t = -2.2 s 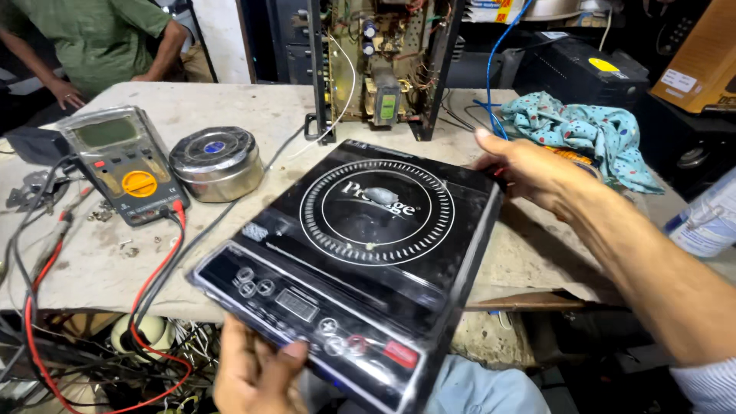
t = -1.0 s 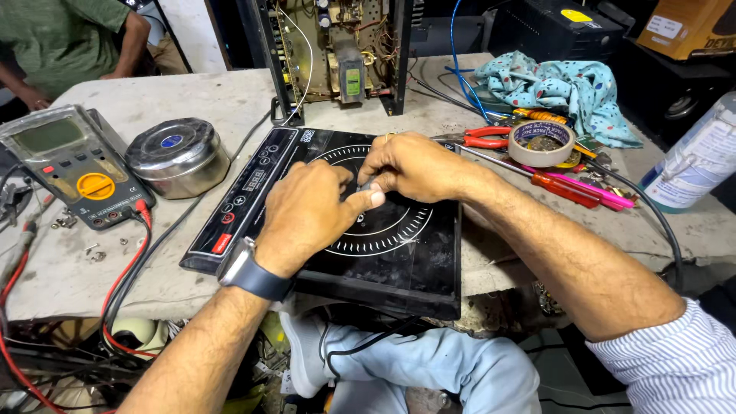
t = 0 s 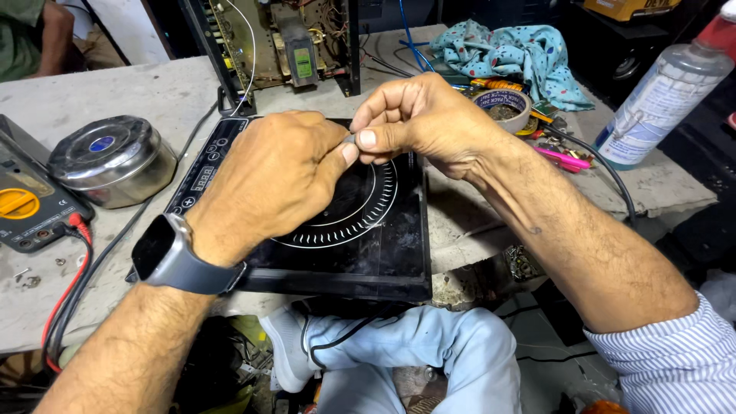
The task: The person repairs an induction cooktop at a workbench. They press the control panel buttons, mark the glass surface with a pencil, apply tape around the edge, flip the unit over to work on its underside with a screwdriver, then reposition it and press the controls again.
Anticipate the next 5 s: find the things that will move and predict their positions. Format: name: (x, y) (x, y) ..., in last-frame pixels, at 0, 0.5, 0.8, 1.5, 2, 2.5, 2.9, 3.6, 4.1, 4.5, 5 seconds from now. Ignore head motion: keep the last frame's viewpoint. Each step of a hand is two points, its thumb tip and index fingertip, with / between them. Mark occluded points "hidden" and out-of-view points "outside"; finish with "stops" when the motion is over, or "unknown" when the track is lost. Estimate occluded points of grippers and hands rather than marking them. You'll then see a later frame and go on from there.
black Prestige induction cooktop: (301, 201) (301, 201) (301, 201) (301, 201) (301, 201) (301, 201) (301, 201) (301, 201) (301, 201) (288, 203) (285, 207)
larger oval lump of grey putty: hidden hidden (306, 161) (298, 161) (291, 160) stops
small piece of grey putty: (351, 138) (418, 144) (448, 147) (436, 162) hidden hidden hidden (438, 190) (458, 201) (426, 151) (407, 153)
left hand: (353, 153)/(334, 157) (318, 163)/(308, 146) (313, 169)/(307, 138) (409, 190)/(410, 152) (407, 181)/(415, 168) (375, 98)/(405, 67) (482, 103)/(437, 35) (322, 69)/(325, 32) (234, 303)/(119, 204) (225, 294)/(76, 250) (370, 302)/(313, 222)
right hand: (359, 136)/(358, 127) (470, 119)/(472, 149) (459, 149)/(453, 137) (452, 167)/(438, 155) (486, 137)/(465, 123) (497, 96)/(400, 49) (542, 61)/(429, 44) (438, 199)/(441, 167) (462, 211)/(460, 201) (436, 152)/(435, 145) (416, 153)/(407, 144)

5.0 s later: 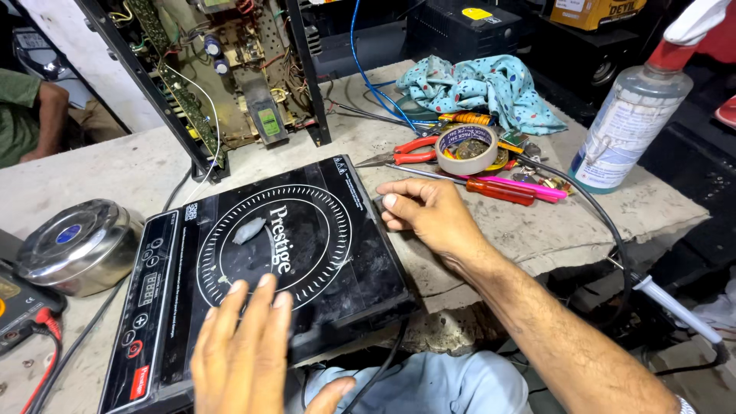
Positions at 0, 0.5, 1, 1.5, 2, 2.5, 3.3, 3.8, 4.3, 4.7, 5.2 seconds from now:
left hand: (346, 376)/(275, 300) (378, 342)/(344, 257) (379, 342)/(343, 250) (389, 330)/(339, 236) (387, 335)/(331, 236) (387, 338)/(327, 232) (388, 333)/(320, 233) (385, 342)/(326, 246) outside/(434, 399) outside (467, 354)/(468, 349)
right hand: (387, 201)/(378, 191) (378, 209)/(373, 197) (382, 210)/(375, 203) (387, 221)/(381, 213) (393, 245)/(384, 229) (408, 270)/(394, 246) (426, 304)/(411, 290) (448, 319)/(420, 294) (436, 392)/(424, 392) (430, 407)/(418, 411) (448, 366)/(432, 371)

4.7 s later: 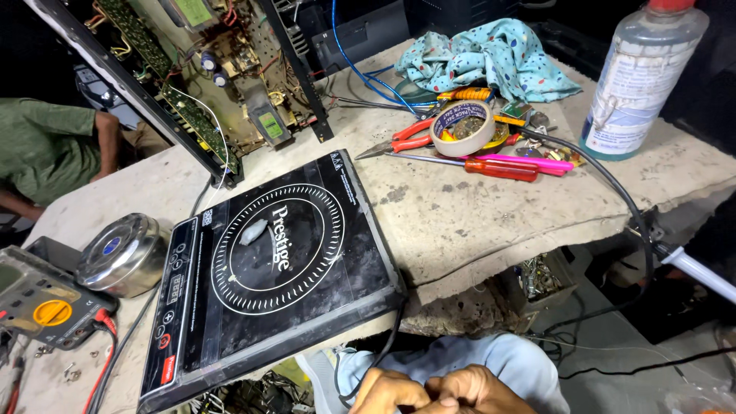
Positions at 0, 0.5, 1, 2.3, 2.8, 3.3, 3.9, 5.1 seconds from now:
small piece of grey putty: hidden hidden (437, 219) (404, 169) (362, 138) (352, 151) (335, 150) (346, 153)
left hand: (444, 402)/(426, 401) (460, 338)/(457, 333) (390, 279)/(356, 209) (348, 237)/(306, 153) (323, 168)/(334, 135) (336, 160)/(336, 161) (336, 164)/(331, 168) (344, 157)/(345, 147)
right hand: (438, 389)/(426, 392) (457, 349)/(442, 354) (444, 215)/(433, 225) (411, 156)/(409, 171) (363, 142)/(363, 130) (357, 149)/(351, 143) (342, 150)/(327, 139) (356, 151)/(351, 127)

